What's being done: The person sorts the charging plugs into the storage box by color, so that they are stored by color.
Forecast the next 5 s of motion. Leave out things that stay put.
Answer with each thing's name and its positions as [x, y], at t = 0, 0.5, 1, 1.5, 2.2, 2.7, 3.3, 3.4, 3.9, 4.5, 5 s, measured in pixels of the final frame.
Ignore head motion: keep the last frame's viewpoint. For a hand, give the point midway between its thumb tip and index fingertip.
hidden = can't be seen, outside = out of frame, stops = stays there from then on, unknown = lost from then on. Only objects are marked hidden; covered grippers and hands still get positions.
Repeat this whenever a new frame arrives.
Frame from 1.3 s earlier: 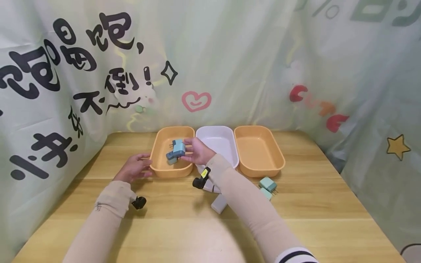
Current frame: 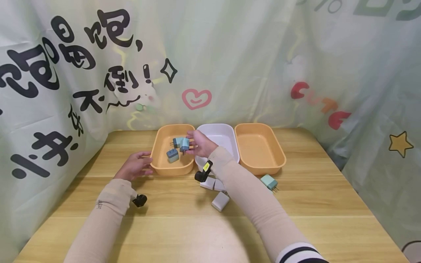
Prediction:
right hand: [190, 134] [192, 135] [198, 143] [210, 165] [226, 181] [226, 184] [225, 187] [225, 187] [226, 188] [223, 184] [221, 176]

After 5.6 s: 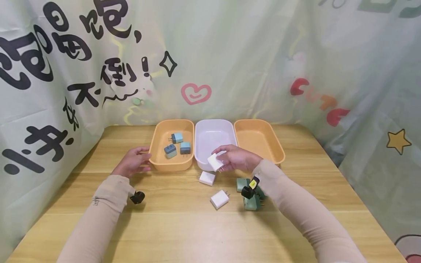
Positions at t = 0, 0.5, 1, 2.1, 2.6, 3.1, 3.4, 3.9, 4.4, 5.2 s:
white charger plug: [216, 161] [214, 152] [212, 145] [208, 144] [203, 149] stops
right hand: [217, 157] [216, 147] [214, 144] [215, 140] [218, 137] [221, 140] [221, 144] [217, 168] [218, 189] [220, 199]

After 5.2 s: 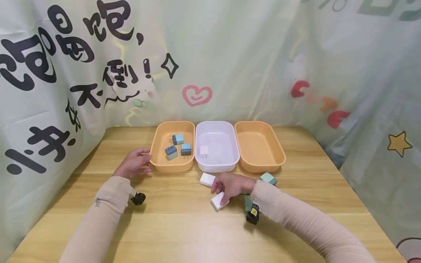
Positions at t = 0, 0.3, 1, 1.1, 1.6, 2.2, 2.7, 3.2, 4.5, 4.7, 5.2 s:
white charger plug: [219, 201] [219, 200] [222, 193] [221, 191] [217, 183] [214, 170] [213, 159] [214, 153] [215, 142] stops
right hand: [221, 200] [220, 199] [221, 196] [221, 194] [215, 183] [213, 170] [213, 159] [214, 151] [220, 136] [222, 134] [223, 133]

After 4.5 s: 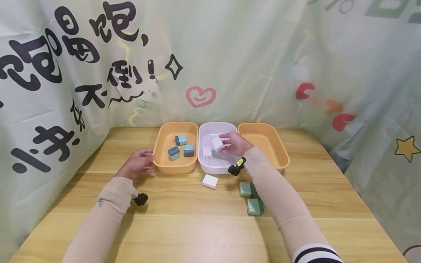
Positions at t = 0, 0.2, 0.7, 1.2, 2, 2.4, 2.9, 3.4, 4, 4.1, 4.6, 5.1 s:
white charger plug: [210, 181] [210, 181] [210, 181] [210, 181] [210, 181] [210, 181] [210, 181] [210, 181] [210, 181] [210, 182] [207, 185] [204, 189]
right hand: [223, 137] [225, 136] [226, 134] [228, 134] [227, 137] [226, 141] [222, 149] [219, 159] [215, 175] [215, 174] [212, 179] [206, 184]

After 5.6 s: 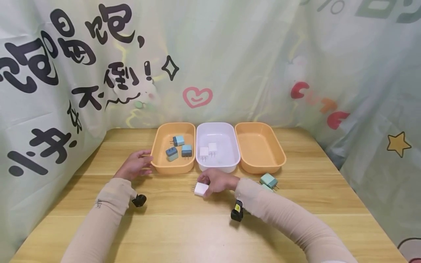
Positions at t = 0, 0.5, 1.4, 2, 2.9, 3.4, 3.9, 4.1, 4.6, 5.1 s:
white charger plug: [202, 189] [204, 190] [202, 183] [201, 172] [206, 157] [210, 151] [212, 146] [213, 144] [213, 141] [211, 138]
right hand: [204, 192] [204, 192] [201, 181] [200, 171] [207, 154] [212, 147] [216, 140] [218, 137] [221, 133] [221, 131]

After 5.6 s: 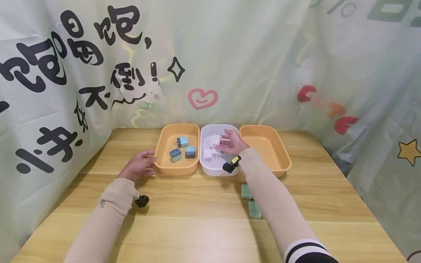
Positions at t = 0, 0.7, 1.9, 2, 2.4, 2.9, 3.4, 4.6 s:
green charger plug: [273, 184] [273, 184] [273, 184] [273, 184] [273, 184] [273, 184] [273, 185] [282, 188]
right hand: [226, 133] [227, 132] [253, 147] [257, 151] [272, 161] [283, 176] [279, 182] [284, 184]

